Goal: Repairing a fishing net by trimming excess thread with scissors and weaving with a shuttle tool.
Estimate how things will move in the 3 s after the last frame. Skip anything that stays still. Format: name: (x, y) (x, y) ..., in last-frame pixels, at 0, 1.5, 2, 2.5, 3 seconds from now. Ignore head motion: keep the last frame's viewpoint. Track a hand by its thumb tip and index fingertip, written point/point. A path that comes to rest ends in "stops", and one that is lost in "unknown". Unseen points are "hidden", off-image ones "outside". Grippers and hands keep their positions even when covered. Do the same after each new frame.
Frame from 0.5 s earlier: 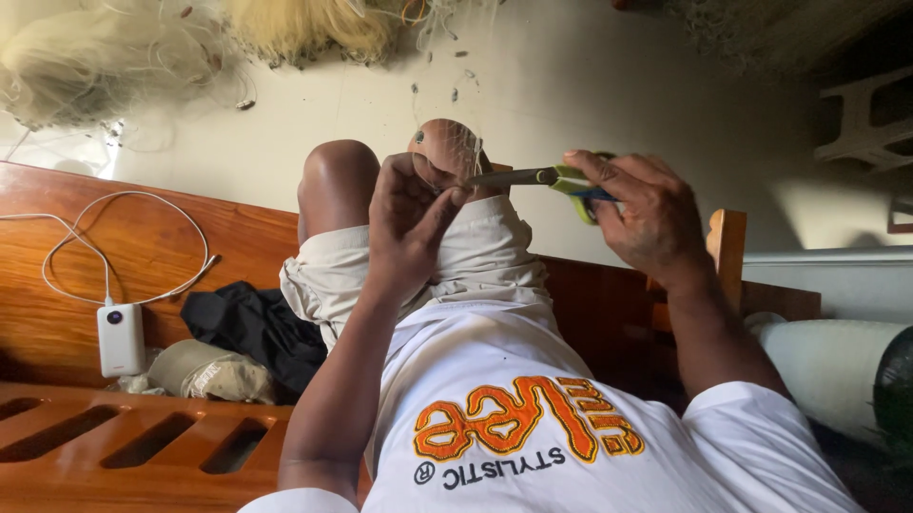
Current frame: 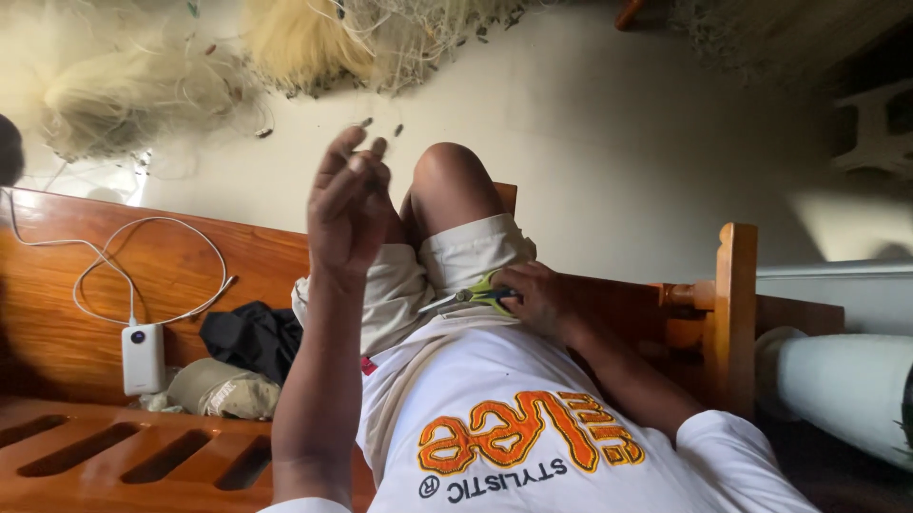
green-handled scissors: (468, 295) (485, 300) stops
blue netting shuttle: hidden (587, 151) (658, 151) (649, 165) (562, 214)
translucent fishing net with small weights: (374, 121) (441, 141) (439, 140) (438, 158) (442, 150)
left hand: (360, 161)/(357, 132) (492, 221)/(453, 187) (478, 220)/(440, 201) (486, 231)/(449, 219) (483, 223)/(441, 205)
right hand: (498, 301)/(492, 283) (578, 142)/(568, 205) (647, 142)/(617, 158) (631, 153)/(605, 170) (509, 229)/(508, 192)

